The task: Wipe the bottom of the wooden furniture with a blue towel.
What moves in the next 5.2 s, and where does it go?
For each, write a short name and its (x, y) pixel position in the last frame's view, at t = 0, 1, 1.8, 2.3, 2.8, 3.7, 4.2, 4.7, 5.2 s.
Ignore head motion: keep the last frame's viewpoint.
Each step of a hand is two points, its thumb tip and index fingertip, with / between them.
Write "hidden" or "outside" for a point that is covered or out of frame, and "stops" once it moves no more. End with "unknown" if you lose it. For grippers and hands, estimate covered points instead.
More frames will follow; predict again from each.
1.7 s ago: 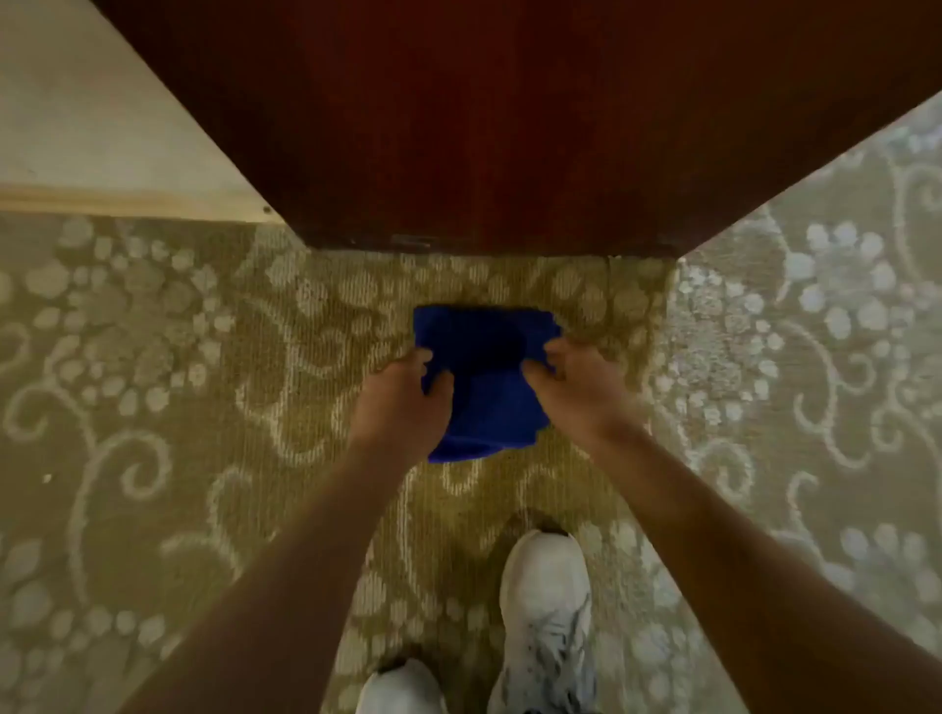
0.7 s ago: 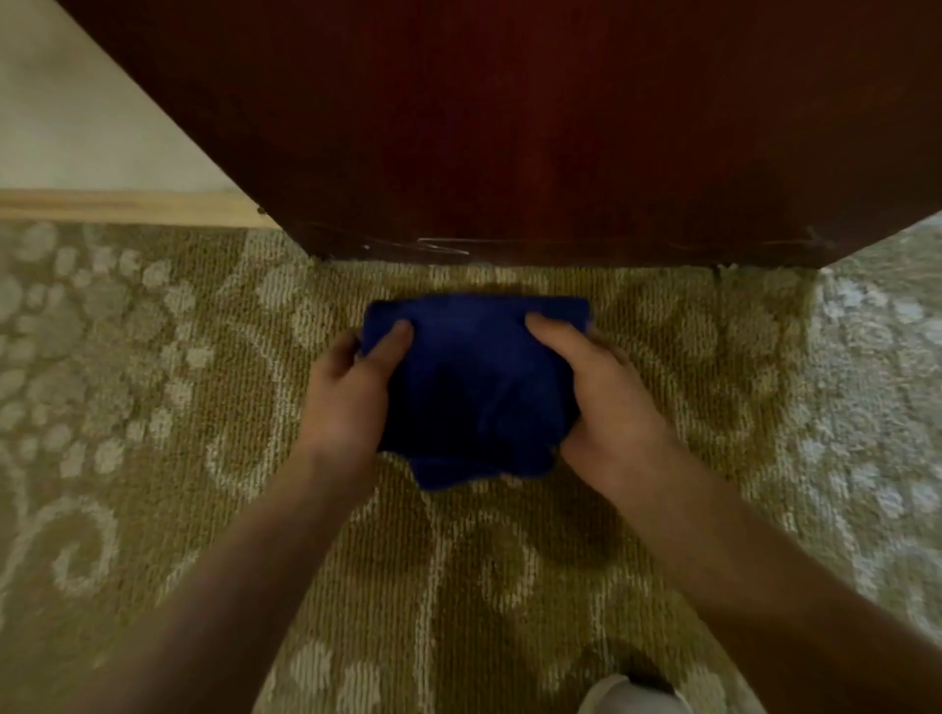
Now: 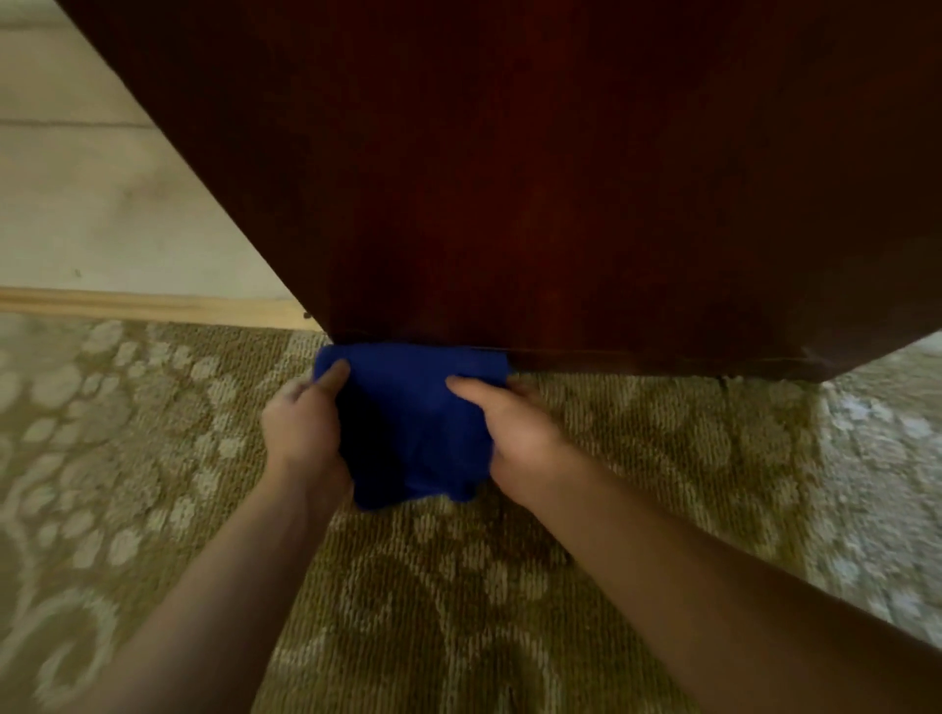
blue towel: (415, 421) (529, 409) (527, 409) (549, 411) (439, 393) (557, 412) (711, 409) (763, 407) (780, 405)
left hand: (352, 361)/(352, 365) (477, 346)/(471, 352) (462, 362)/(448, 347) (489, 364)/(474, 354) (371, 337)/(371, 326) (494, 365)/(482, 365) (658, 388)/(651, 376) (708, 380)/(699, 370) (717, 375)/(713, 365)
right hand: (442, 383)/(455, 371) (596, 356)/(606, 366) (567, 366)/(575, 358) (602, 367)/(613, 362) (488, 342)/(496, 341) (614, 371)/(619, 358) (793, 377)/(784, 369) (862, 384)/(848, 372) (869, 379)/(866, 371)

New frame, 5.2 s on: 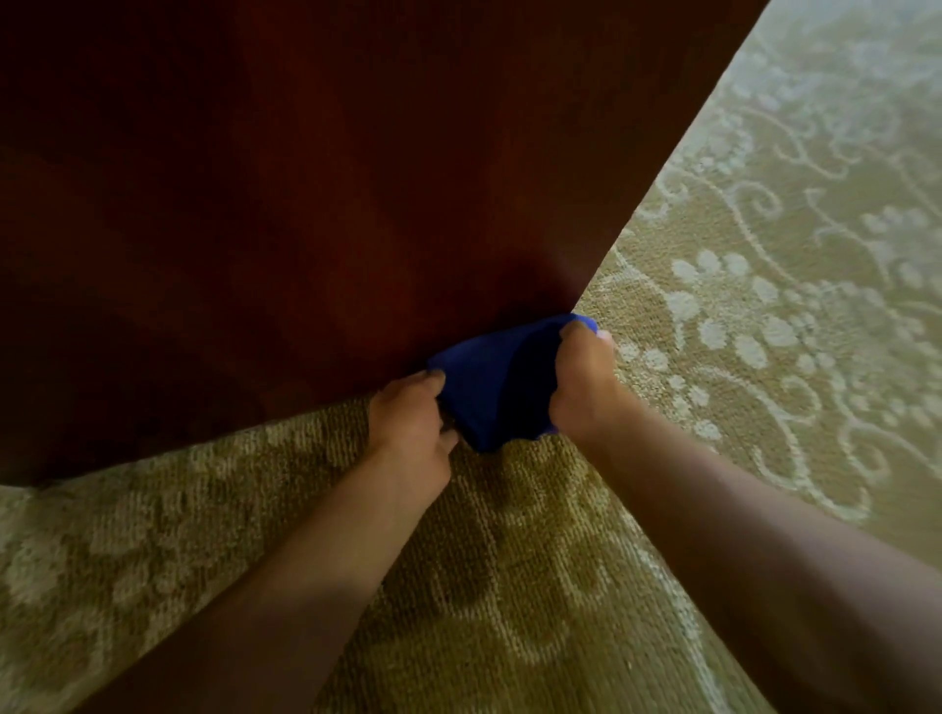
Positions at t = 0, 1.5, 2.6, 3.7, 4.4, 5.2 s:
blue towel: (502, 381) (509, 430) outside (846, 22) (606, 216) (578, 249)
left hand: (444, 371)/(445, 360) (408, 344)/(393, 357) (907, 287)/(846, 319) (847, 28)/(802, 90) (605, 243)/(599, 226) (586, 267)/(571, 276)
right hand: (563, 334)/(562, 326) (547, 356)/(552, 341) outside outside (584, 179)/(555, 191) (549, 222)/(527, 238)

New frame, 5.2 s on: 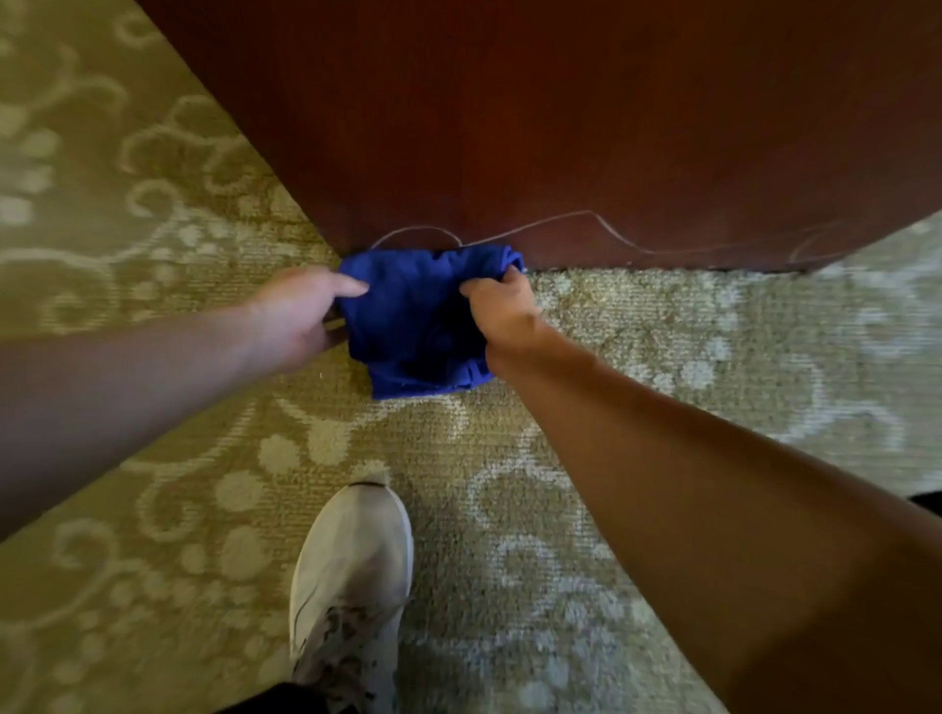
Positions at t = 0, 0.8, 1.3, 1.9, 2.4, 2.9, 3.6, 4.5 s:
blue towel: (424, 319) (411, 254) (427, 267) (444, 282) (482, 301) (535, 298) (630, 270) (663, 301)
left hand: (374, 287)/(375, 273) (305, 181)/(286, 198) unknown
right hand: (467, 292)/(466, 276) (470, 215)/(488, 225) unknown

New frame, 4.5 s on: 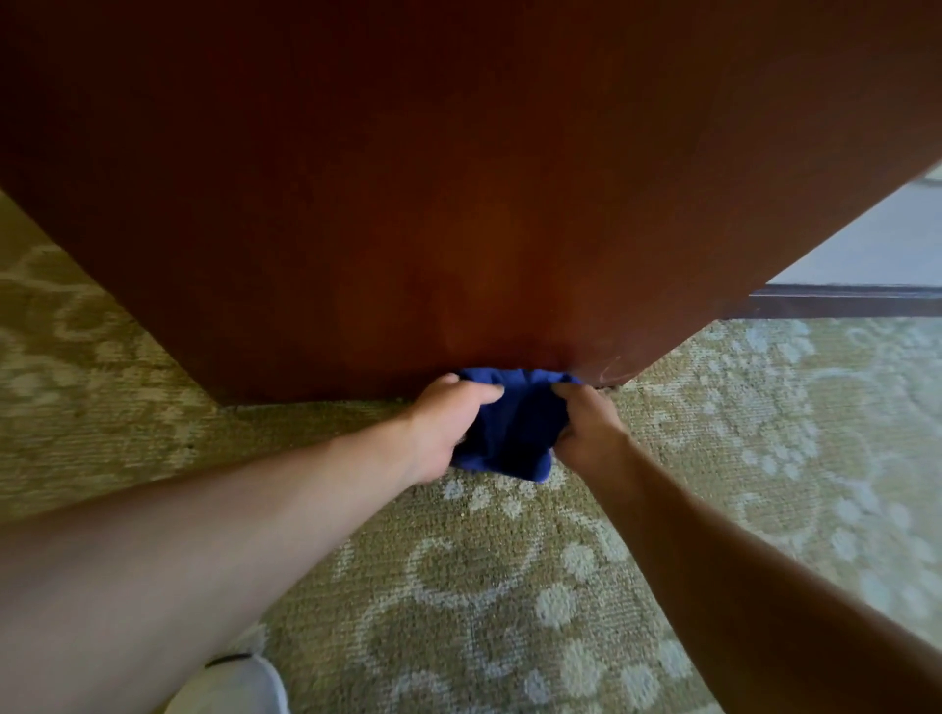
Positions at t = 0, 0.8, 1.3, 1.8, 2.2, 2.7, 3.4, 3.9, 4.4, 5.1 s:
blue towel: (514, 421) (620, 359) (565, 415) (611, 413) (617, 400) (602, 401) (772, 413) (727, 441) (731, 421) (821, 407)
left hand: (507, 385)/(505, 382) (596, 319)/(589, 319) (557, 388)/(558, 379) (599, 372)/(599, 370) (590, 362)/(597, 366) (571, 360)/(565, 368) (781, 350)/(750, 338) (690, 420)/(685, 406) (704, 465)/(677, 445) (787, 383)/(756, 400)
right hand: (549, 390)/(549, 383) (662, 330)/(639, 330) (604, 388)/(602, 384) (639, 369)/(635, 363) (672, 361)/(661, 358) (650, 365)/(641, 365) (842, 398)/(847, 387) (777, 426)/(774, 425) (799, 406)/(772, 377) (874, 372)/(843, 358)

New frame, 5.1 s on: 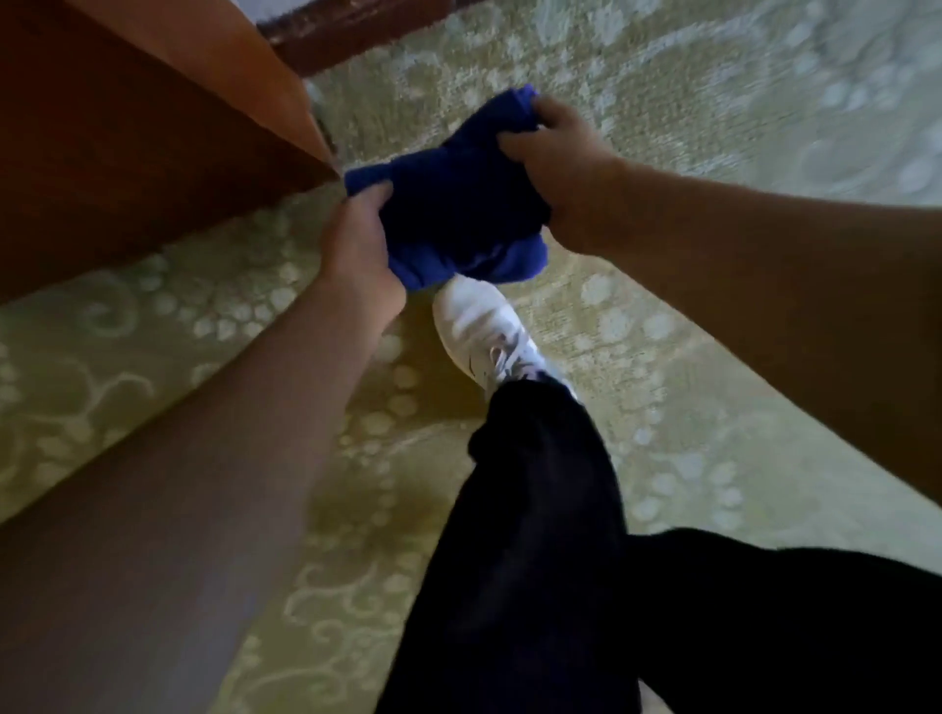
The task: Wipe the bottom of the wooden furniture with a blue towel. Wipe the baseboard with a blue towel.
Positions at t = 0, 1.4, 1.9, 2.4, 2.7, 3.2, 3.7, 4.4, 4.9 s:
blue towel: (458, 202) (360, 161) (361, 174) (348, 152) (426, 126) (371, 60) (438, 55) (394, 60) (492, 20)
left hand: (395, 191)/(411, 197) (335, 171)/(326, 182) (343, 192)/(323, 197) (343, 166)/(319, 166) (375, 139)/(355, 140) (329, 18)/(289, 14) (364, 22)/(341, 9) (324, 40)/(305, 24) outside
right hand: (502, 147)/(513, 108) (313, 97)/(298, 86) (333, 133)/(317, 127) (324, 93)/(299, 87) (427, 62)/(411, 56) (404, 60)/(389, 63) (452, 38)/(436, 43) (414, 37)/(406, 37) outside

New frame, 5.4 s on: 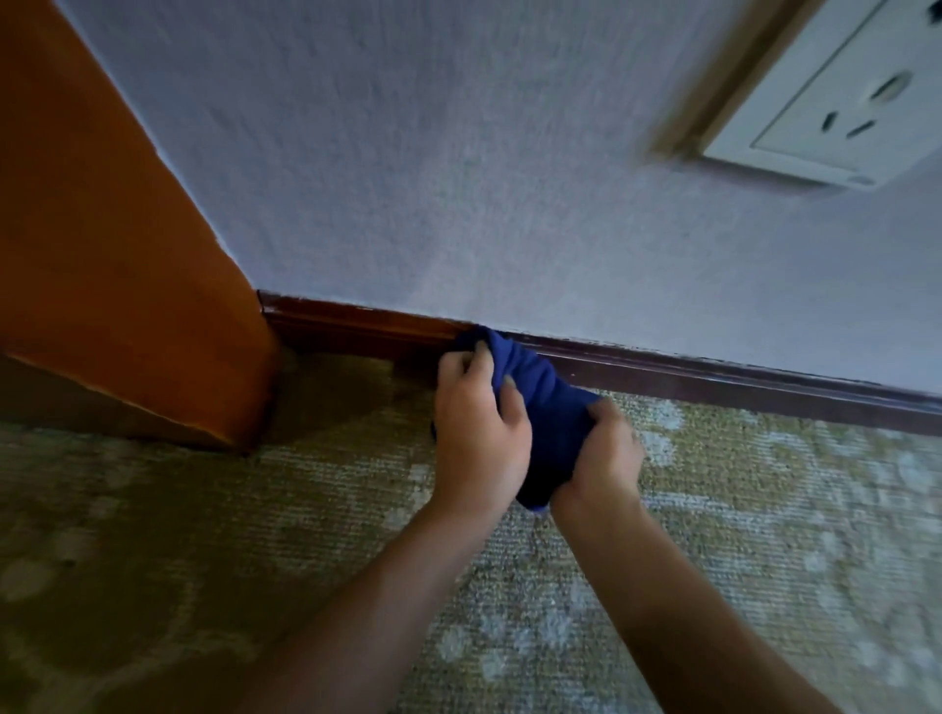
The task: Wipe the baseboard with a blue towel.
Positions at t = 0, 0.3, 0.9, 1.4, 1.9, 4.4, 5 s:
blue towel: (542, 415) (453, 398) (467, 399) (491, 409) (493, 410) (598, 470) (634, 427)
left hand: (503, 367)/(487, 337) (398, 354)/(387, 321) (435, 364)/(427, 344) (463, 356)/(457, 366) (460, 384)/(457, 348) (545, 442)/(513, 454) (567, 408)/(538, 403)
right hand: (576, 408)/(569, 399) (479, 386)/(474, 377) (502, 378)/(496, 370) (535, 380)/(530, 370) (528, 403)/(515, 389) (688, 449)/(662, 447) (670, 416)/(662, 412)

